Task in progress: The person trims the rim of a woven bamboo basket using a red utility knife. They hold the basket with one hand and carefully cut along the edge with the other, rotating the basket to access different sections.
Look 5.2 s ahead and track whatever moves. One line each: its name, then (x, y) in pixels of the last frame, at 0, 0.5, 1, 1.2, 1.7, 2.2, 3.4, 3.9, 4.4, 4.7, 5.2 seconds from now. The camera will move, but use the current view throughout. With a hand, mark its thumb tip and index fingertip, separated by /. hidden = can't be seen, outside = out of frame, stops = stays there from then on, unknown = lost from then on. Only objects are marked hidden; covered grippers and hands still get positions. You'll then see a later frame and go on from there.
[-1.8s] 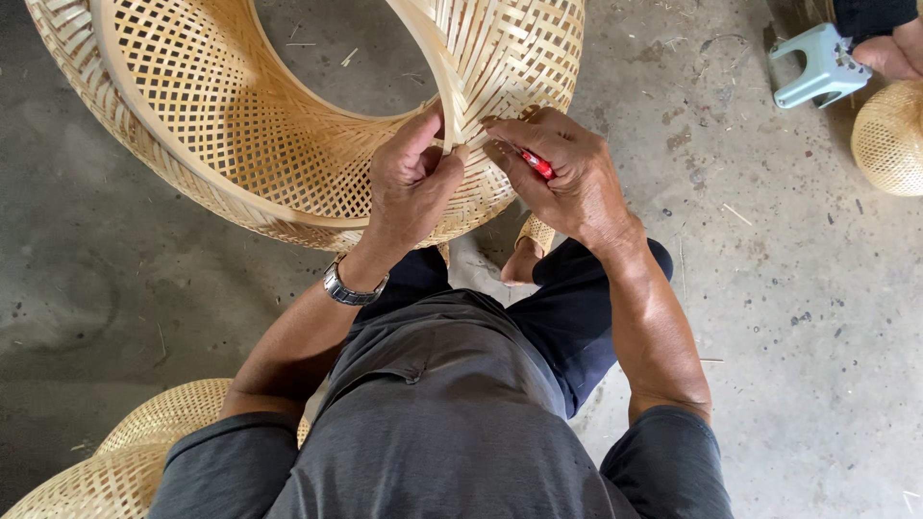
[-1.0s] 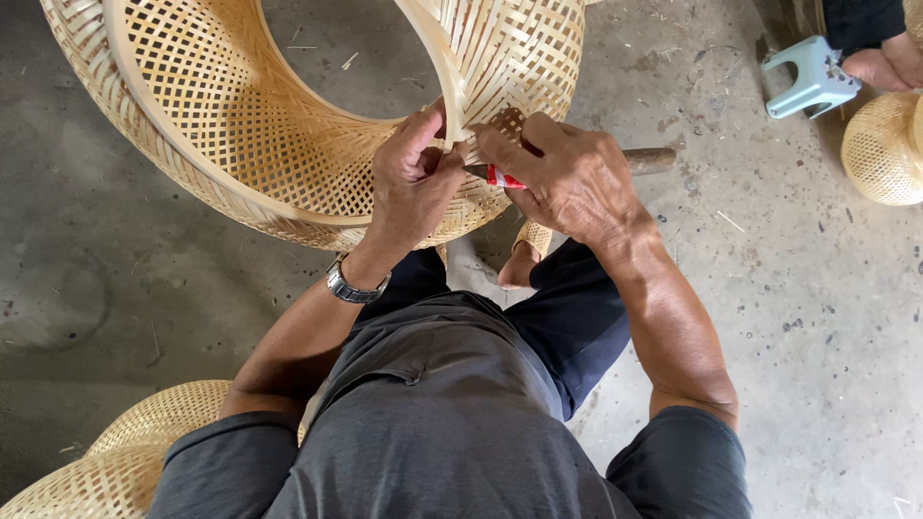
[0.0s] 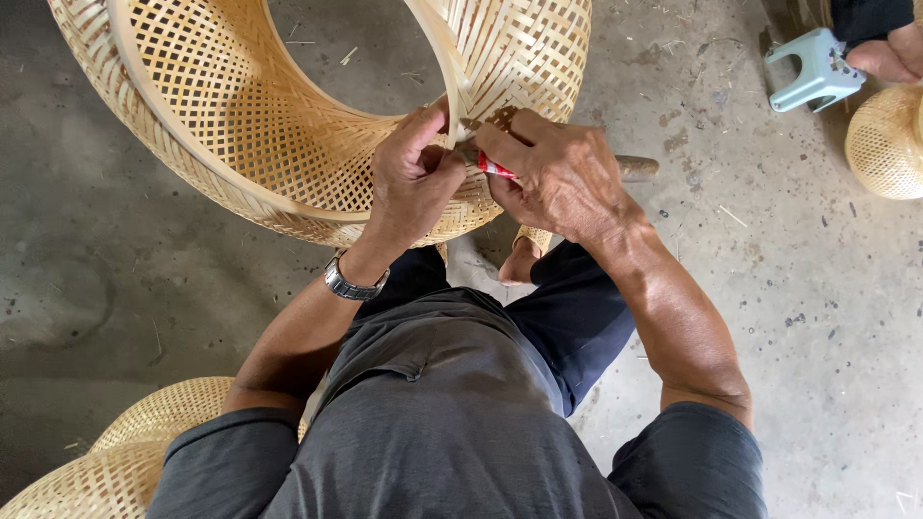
large woven bamboo basket: (317, 112) (315, 109) (317, 105) (319, 106) (319, 106) (323, 109) (331, 106) (330, 105) (326, 99) (331, 94) (335, 96)
red knife with wooden handle: (502, 169) (619, 145) (575, 155) (574, 155) (586, 159) (513, 195) (507, 198) (517, 175) (502, 199) (624, 163) (575, 172)
left hand: (455, 153)/(465, 92) (458, 142)/(458, 89) (460, 138)/(467, 131) (456, 139)/(463, 130) (473, 152)/(476, 120) (472, 156)/(483, 128) (471, 160)/(488, 127) (474, 160)/(492, 129) (486, 167)/(492, 140) (473, 165)/(473, 103) (478, 126)/(464, 125)
right hand: (495, 167)/(481, 134) (576, 124)/(606, 94) (522, 154)/(576, 87) (520, 155)/(575, 88) (538, 148)/(584, 99) (508, 190)/(487, 140) (504, 223)/(491, 138) (508, 178)/(488, 142) (503, 194)/(492, 158) (568, 155)/(615, 117) (520, 174)/(576, 106)

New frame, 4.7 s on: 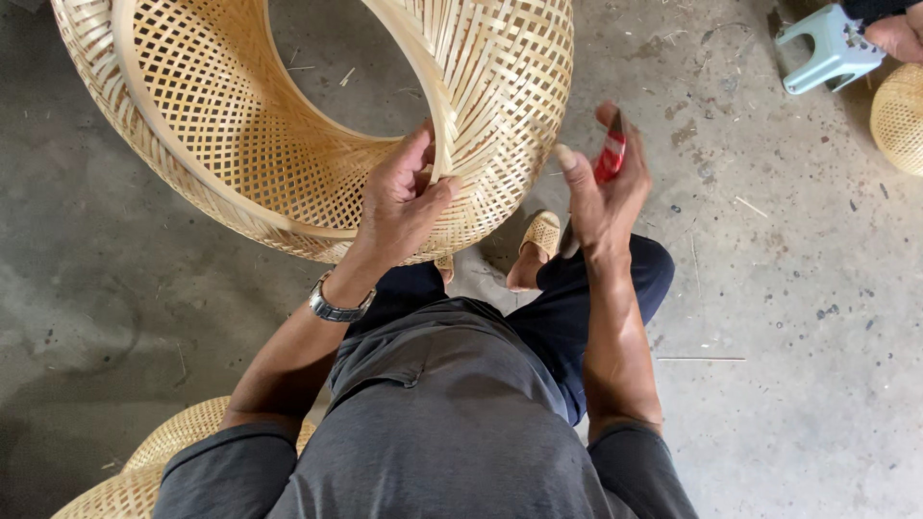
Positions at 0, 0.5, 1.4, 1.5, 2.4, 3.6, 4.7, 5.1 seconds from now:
red knife with wooden handle: (607, 163) (560, 176) (543, 181) (544, 184) (502, 179) (502, 173) (501, 177) (503, 181)
left hand: (456, 177)/(450, 118) (457, 140)/(445, 139) (442, 116)/(421, 76) (442, 115)/(420, 75) (446, 137)/(428, 105) (454, 144)/(430, 108) (459, 144)/(429, 100) (462, 147)/(427, 92)
right hand: (551, 159)/(595, 119) (504, 182)/(556, 111) (495, 189)/(535, 131) (498, 184)/(539, 130) (500, 187)/(505, 163) (501, 182)/(505, 163) (496, 184)/(507, 162) (497, 191)/(509, 164)

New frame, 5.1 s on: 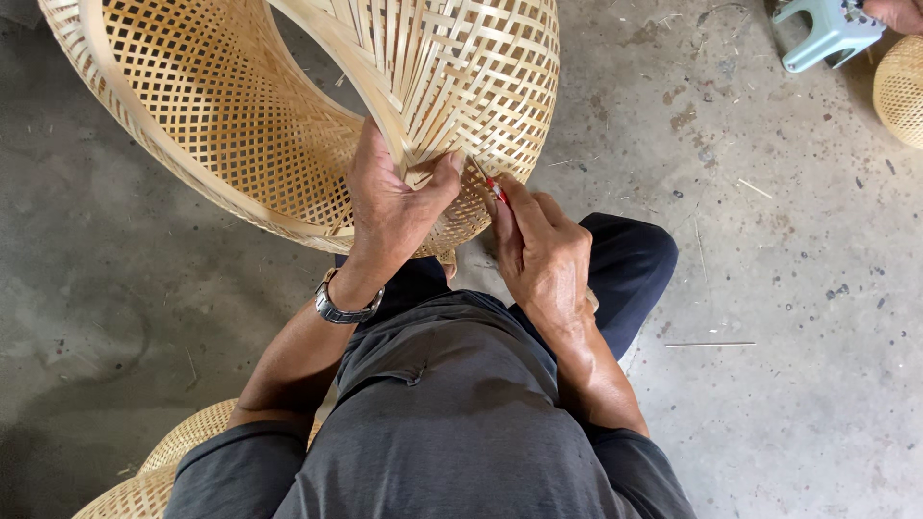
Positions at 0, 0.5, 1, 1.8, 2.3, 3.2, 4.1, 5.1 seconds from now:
large woven bamboo basket: (300, 115) (297, 116) (294, 114) (294, 117) (289, 117) (291, 117) (289, 121) (280, 120)
red knife with wooden handle: (499, 192) (488, 190) (479, 189) (477, 189) (480, 185) (521, 206) (509, 196) (513, 199)
right hand: (493, 202)/(505, 175) (482, 203)/(504, 169) (467, 206)/(497, 170) (472, 208)/(494, 169) (469, 204)/(495, 170) (488, 200)/(490, 156) (491, 183)/(490, 157) (507, 206)/(508, 184)

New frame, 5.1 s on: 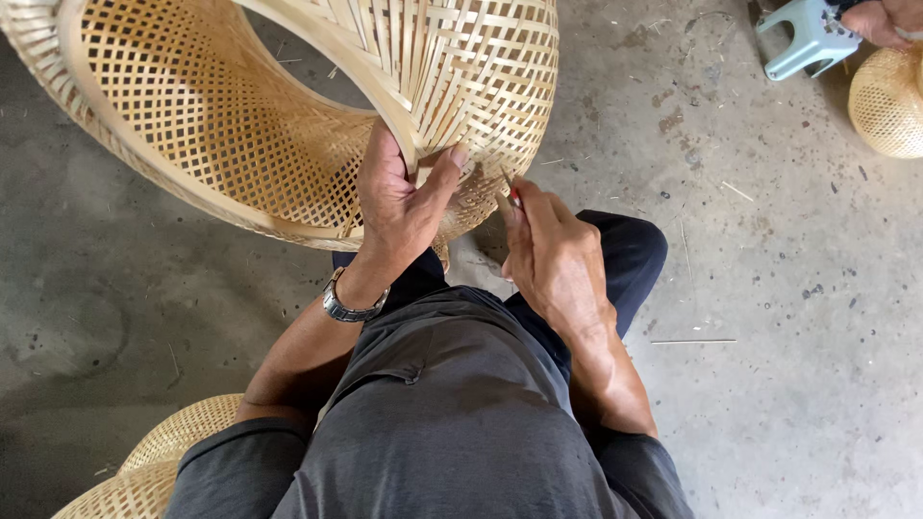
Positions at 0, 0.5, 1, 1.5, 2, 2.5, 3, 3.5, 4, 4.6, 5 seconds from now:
red knife with wooden handle: (516, 199) (505, 180) (507, 179) (506, 171) (498, 173) (514, 202) (572, 177) (553, 190) (535, 229) (514, 207) (488, 192)
left hand: (459, 151)/(435, 107) (464, 155)/(438, 116) (468, 156)/(441, 116) (464, 152)/(439, 111) (462, 143)/(438, 114) (453, 141)/(430, 111) (444, 148)/(437, 106) (447, 114)/(427, 80) (423, 136)/(445, 100) (427, 135)/(444, 97) (430, 135)/(446, 97)
right hand: (511, 205)/(512, 183) (502, 194)/(512, 177) (501, 188)/(511, 183) (500, 182)/(504, 192) (494, 182)/(501, 178) (483, 183)/(494, 149) (543, 164)/(569, 128) (518, 185)/(531, 149) (551, 170)/(527, 152) (504, 211)/(519, 168) (472, 203)/(501, 156)

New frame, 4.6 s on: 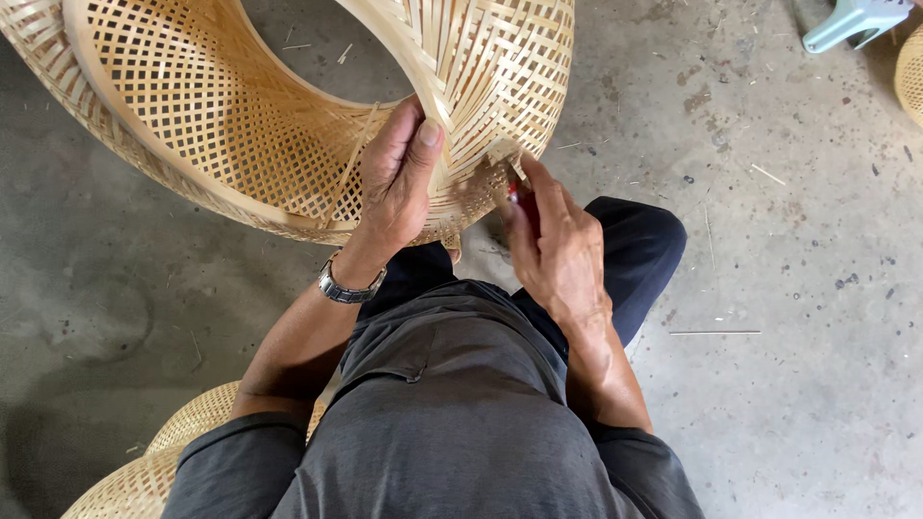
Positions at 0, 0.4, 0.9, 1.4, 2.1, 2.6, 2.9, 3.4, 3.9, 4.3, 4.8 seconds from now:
large woven bamboo basket: (286, 110) (289, 109) (288, 108) (287, 109) (282, 110) (285, 107) (290, 108) (295, 115) (302, 118) (298, 117) (284, 113)
red knife with wooden handle: (522, 202) (495, 187) (492, 171) (490, 180) (476, 172) (513, 191) (513, 188) (482, 192) (473, 180) (471, 179) (495, 226)
left hand: (432, 129)/(450, 91) (436, 130)/(452, 91) (438, 132)/(453, 93) (440, 139)/(458, 103) (439, 129)/(453, 93) (426, 130)/(442, 100) (455, 148)/(445, 113) (439, 162)/(432, 98) (439, 161)/(432, 88) (438, 164)/(435, 93) (448, 160)/(434, 93)
right hand: (512, 206)/(527, 162) (480, 199)/(509, 150) (479, 192)/(510, 145) (472, 200)/(492, 154) (470, 192)/(492, 148) (491, 199)/(515, 163) (493, 197)/(520, 156) (483, 210)/(491, 170) (469, 208)/(479, 163) (470, 206)/(479, 162) (497, 194)/(470, 183)

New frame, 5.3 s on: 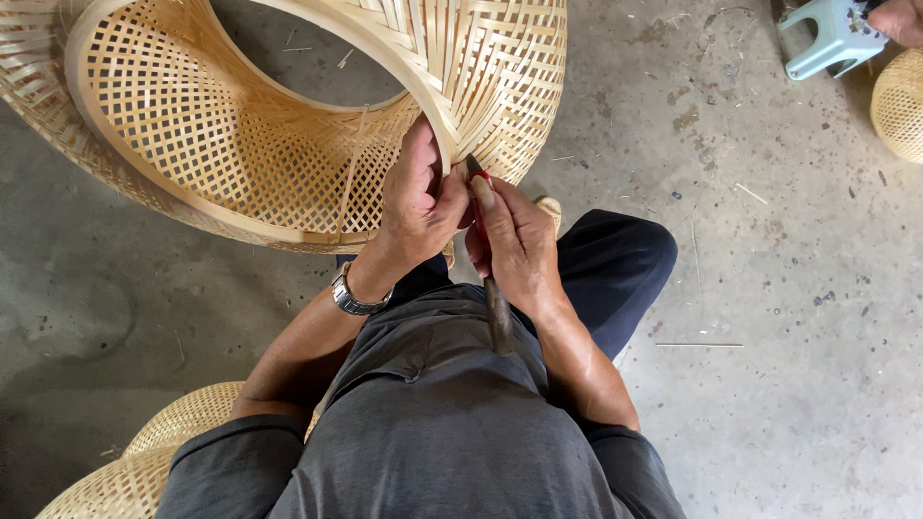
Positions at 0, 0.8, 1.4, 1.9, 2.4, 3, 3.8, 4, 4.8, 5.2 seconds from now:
large woven bamboo basket: (280, 115) (272, 108) (271, 110) (289, 113) (307, 113) (309, 111) (313, 111) stops
red knife with wooden handle: (483, 228) (495, 182) (473, 179) hidden hidden (551, 285) (539, 180) (535, 178) (533, 178) (523, 179)
left hand: (460, 165)/(440, 108) (445, 140)/(425, 106) (440, 159)/(426, 104) (455, 147)/(444, 122) (484, 163)/(464, 116) (481, 158)/(473, 127) (497, 171)/(489, 153) (496, 172)/(493, 152) stops
right hand: (486, 190)/(461, 188) (488, 190)/(491, 168) (455, 188)/(466, 122) (562, 160)/(558, 125) (561, 171)/(565, 133) (556, 186)/(568, 146) (524, 195)/(558, 148) (523, 194)/(553, 148) (521, 196)/(551, 149) (510, 203)/(541, 154)

